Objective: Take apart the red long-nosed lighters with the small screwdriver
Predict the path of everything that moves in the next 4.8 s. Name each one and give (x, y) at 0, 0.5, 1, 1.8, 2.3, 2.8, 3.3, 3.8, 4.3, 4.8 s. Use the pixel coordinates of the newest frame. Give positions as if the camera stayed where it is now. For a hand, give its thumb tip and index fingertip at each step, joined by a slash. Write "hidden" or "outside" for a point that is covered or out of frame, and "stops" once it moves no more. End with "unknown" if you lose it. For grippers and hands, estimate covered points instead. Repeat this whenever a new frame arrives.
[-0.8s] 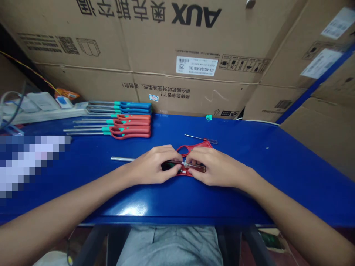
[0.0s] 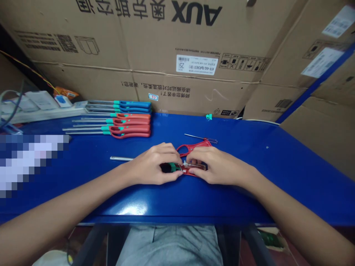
left hand: (182, 172)/(184, 170) (181, 175)/(183, 170) (182, 175)/(184, 172) (182, 175)/(184, 170) (177, 172)/(180, 166) (171, 160)/(171, 164) (166, 162)/(169, 164) (170, 171)/(169, 165) (171, 177)/(169, 168) (174, 179)/(174, 170)
right hand: (191, 169)/(189, 168) (191, 169)/(187, 169) (190, 170)/(185, 171) (191, 168)/(187, 174) (194, 165)/(186, 168) (194, 165)/(186, 168) (194, 165)/(186, 168) (194, 165)/(186, 168) (194, 165)/(187, 169) (197, 165)/(191, 171)

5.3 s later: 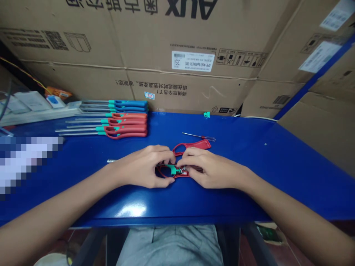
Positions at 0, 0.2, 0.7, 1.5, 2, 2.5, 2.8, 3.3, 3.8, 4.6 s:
red long-nosed lighter: (176, 171) (176, 171) (176, 171) (176, 170) (176, 170) (177, 170) (179, 167) (181, 162) stops
red lighter casing half: (192, 146) (192, 146) (192, 146) (190, 148) (190, 148) (189, 145) (189, 139) (189, 140) (201, 140) (199, 145)
left hand: (172, 179)/(175, 168) (172, 179)/(174, 170) (172, 180)/(175, 169) (170, 180)/(170, 164) (152, 172)/(160, 165) (158, 164)/(157, 166) (161, 162)/(159, 164) (163, 157)/(162, 159) (164, 162)/(164, 160) (163, 160)/(160, 163)
right hand: (189, 169)/(177, 171) (189, 168)/(177, 170) (189, 169)/(177, 170) (193, 158)/(182, 159) (197, 150)/(191, 151) (196, 148)/(190, 148) (198, 138)/(189, 137) (196, 148)/(196, 139) (203, 159)/(200, 143) (203, 161)/(199, 147)

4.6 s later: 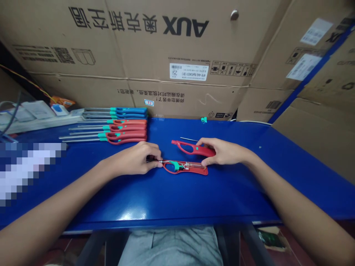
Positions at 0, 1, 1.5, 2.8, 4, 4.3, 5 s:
red long-nosed lighter: (179, 166) (177, 164) (177, 164) (177, 164) (177, 164) (177, 164) (169, 150)
red lighter casing half: (196, 149) (185, 160) (185, 164) (185, 163) (184, 163) (184, 164) (177, 156)
left hand: (163, 164)/(159, 167) (158, 159)/(158, 156) (157, 161)/(158, 162) (157, 162)/(159, 163) (158, 161)/(156, 166) (165, 162)/(165, 162) (158, 144)/(167, 144)
right hand: (200, 164)/(197, 151) (189, 169)/(186, 160) (189, 172)/(186, 162) (190, 172)/(186, 162) (188, 164)/(187, 164) (187, 167)/(186, 164) (177, 168)/(173, 159)

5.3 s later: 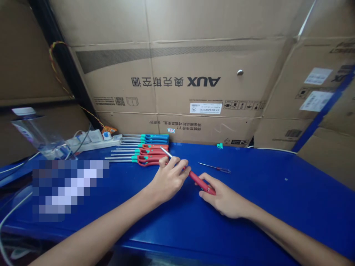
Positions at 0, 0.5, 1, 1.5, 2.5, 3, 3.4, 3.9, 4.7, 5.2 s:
red long-nosed lighter: (192, 174) (192, 174) (193, 173) (191, 170) (191, 172) (190, 173) (193, 173) (198, 174) (207, 192) (209, 193)
red lighter casing half: (199, 182) (199, 182) (199, 182) (204, 187) (203, 187) (203, 188) (205, 180) (209, 175) (219, 193) (220, 193)
small green plastic collar: (221, 146) (221, 146) (221, 146) (221, 146) (221, 146) (221, 146) (221, 146) (221, 146) (221, 146) (227, 152)
left hand: (184, 170)/(189, 168) (185, 171)/(189, 169) (188, 172)/(192, 168) (198, 182)/(205, 176) (199, 182)/(205, 179) (198, 183)/(205, 179) (197, 182)/(203, 178) (194, 175)/(187, 176) (199, 188)/(195, 188) (200, 188)/(197, 190)
right hand: (200, 193)/(198, 188) (198, 194)/(198, 189) (199, 192)/(196, 187) (196, 203)/(192, 186) (198, 189)/(197, 189) (197, 190)/(196, 189) (206, 185)/(197, 170) (210, 182)/(209, 179) (222, 147)/(221, 143) (224, 149)/(225, 146)

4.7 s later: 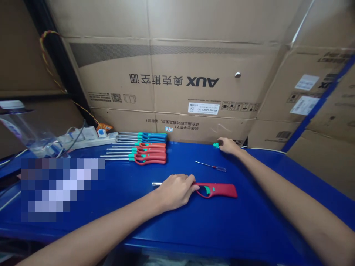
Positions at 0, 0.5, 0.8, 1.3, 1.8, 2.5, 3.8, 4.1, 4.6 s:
red long-nosed lighter: (204, 189) (205, 190) (207, 191) (203, 190) (201, 187) (203, 193) (210, 174) stops
red lighter casing half: (216, 190) (216, 190) (218, 191) (213, 192) (206, 189) (218, 199) (226, 189) (227, 189) (211, 181)
small green plastic collar: (217, 146) (223, 151) (213, 144) (197, 175) (197, 176) (195, 182) (166, 143) (170, 147) (174, 153)
left hand: (196, 186)/(192, 186) (198, 186)/(194, 188) (198, 186)/(195, 189) (189, 184)/(190, 176) (193, 185)/(190, 187) (192, 188)/(190, 183) (163, 143)/(163, 140) (172, 148)/(169, 143) (176, 155)/(173, 148)
right hand: (218, 146)/(217, 142) (220, 148)/(221, 146) (212, 144)/(214, 144) (196, 175)/(195, 173) (196, 176)/(194, 175) (195, 183)/(193, 181) (200, 166)/(200, 170) (201, 165)/(204, 174) (200, 168)/(201, 175)

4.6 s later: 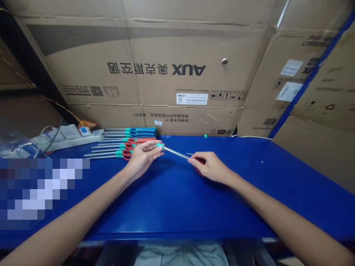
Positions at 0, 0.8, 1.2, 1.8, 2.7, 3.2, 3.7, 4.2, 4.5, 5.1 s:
red long-nosed lighter: (197, 165) (192, 175) (193, 176) (188, 173) (187, 174) (182, 168) (190, 163) (180, 158) (178, 156) (179, 156)
red lighter casing half: (200, 171) (205, 184) (205, 186) (200, 181) (196, 183) (183, 171) (198, 174) (186, 165) (184, 163) (185, 163)
small green plastic collar: (160, 146) (176, 161) (178, 165) (175, 161) (176, 162) (175, 159) (183, 152) (173, 149) (170, 146) (170, 146)
left hand: (163, 149)/(161, 142) (178, 164)/(176, 157) (181, 167)/(177, 164) (179, 164)/(175, 161) (179, 166)/(180, 164) (180, 162)/(180, 159) (185, 150)/(188, 151) (178, 146)/(178, 149) (175, 144)/(176, 147) (177, 147)/(178, 149)
right hand: (189, 160)/(191, 167) (182, 162)/(184, 174) (189, 170)/(183, 165) (183, 167)/(183, 173) (180, 166)/(185, 175) (182, 164)/(184, 174) (185, 156)/(183, 165) (176, 172)/(176, 164) (180, 169)/(176, 159) (180, 169)/(176, 168)

